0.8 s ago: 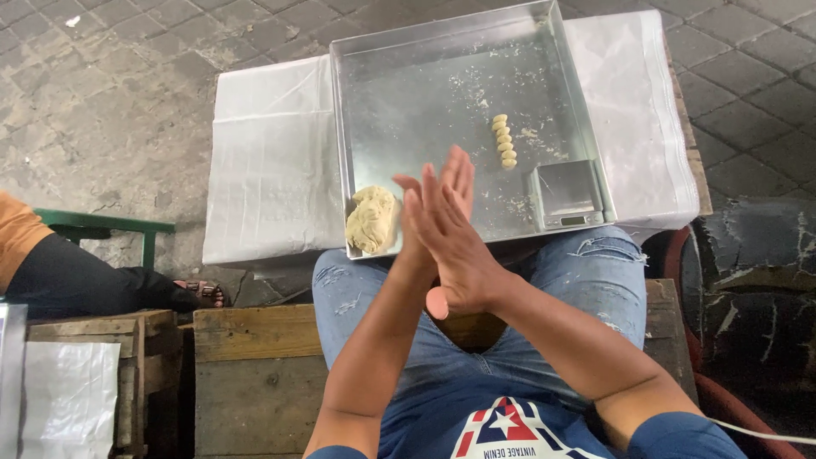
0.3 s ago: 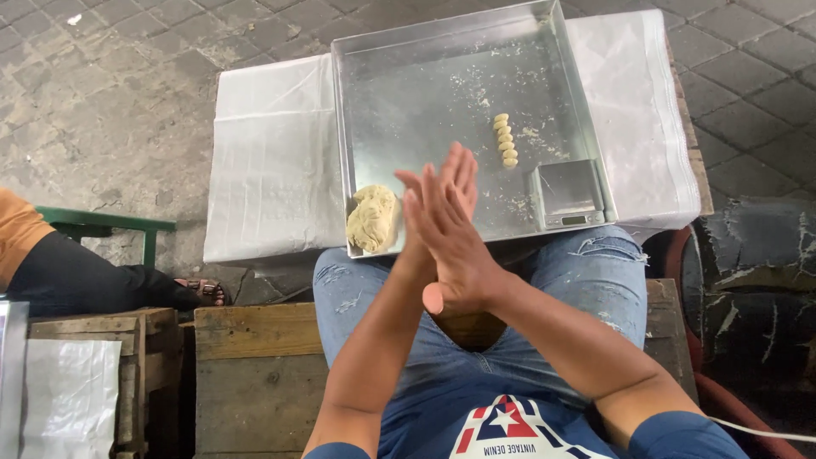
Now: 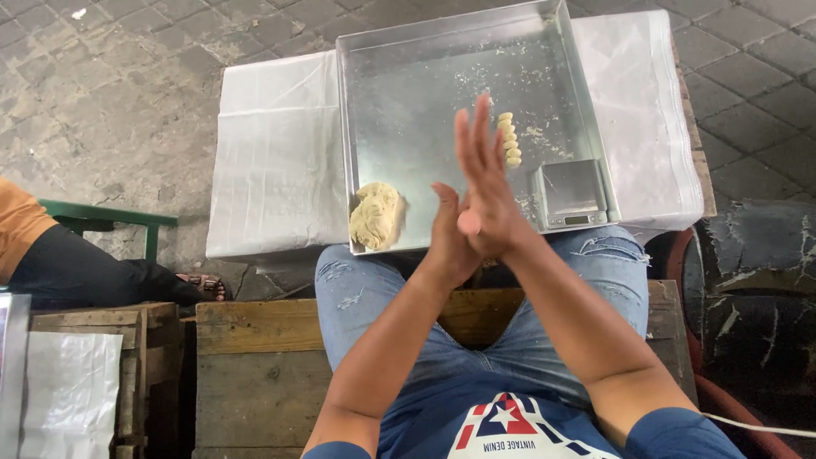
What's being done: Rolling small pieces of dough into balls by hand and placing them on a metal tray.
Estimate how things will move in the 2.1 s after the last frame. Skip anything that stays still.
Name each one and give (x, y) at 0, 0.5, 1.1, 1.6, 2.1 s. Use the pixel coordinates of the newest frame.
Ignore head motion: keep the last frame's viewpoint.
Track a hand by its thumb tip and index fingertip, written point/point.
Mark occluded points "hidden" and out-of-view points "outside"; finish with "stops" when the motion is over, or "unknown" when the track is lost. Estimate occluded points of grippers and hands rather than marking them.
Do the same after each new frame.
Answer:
left hand: (424, 209)/(468, 152) (417, 219)/(461, 156) (424, 248)/(444, 148) (438, 248)/(448, 152) (430, 183)/(495, 168)
right hand: (460, 244)/(457, 121) (453, 258)/(444, 132) (439, 297)/(426, 164) (447, 299)/(431, 166) (460, 280)/(447, 144)

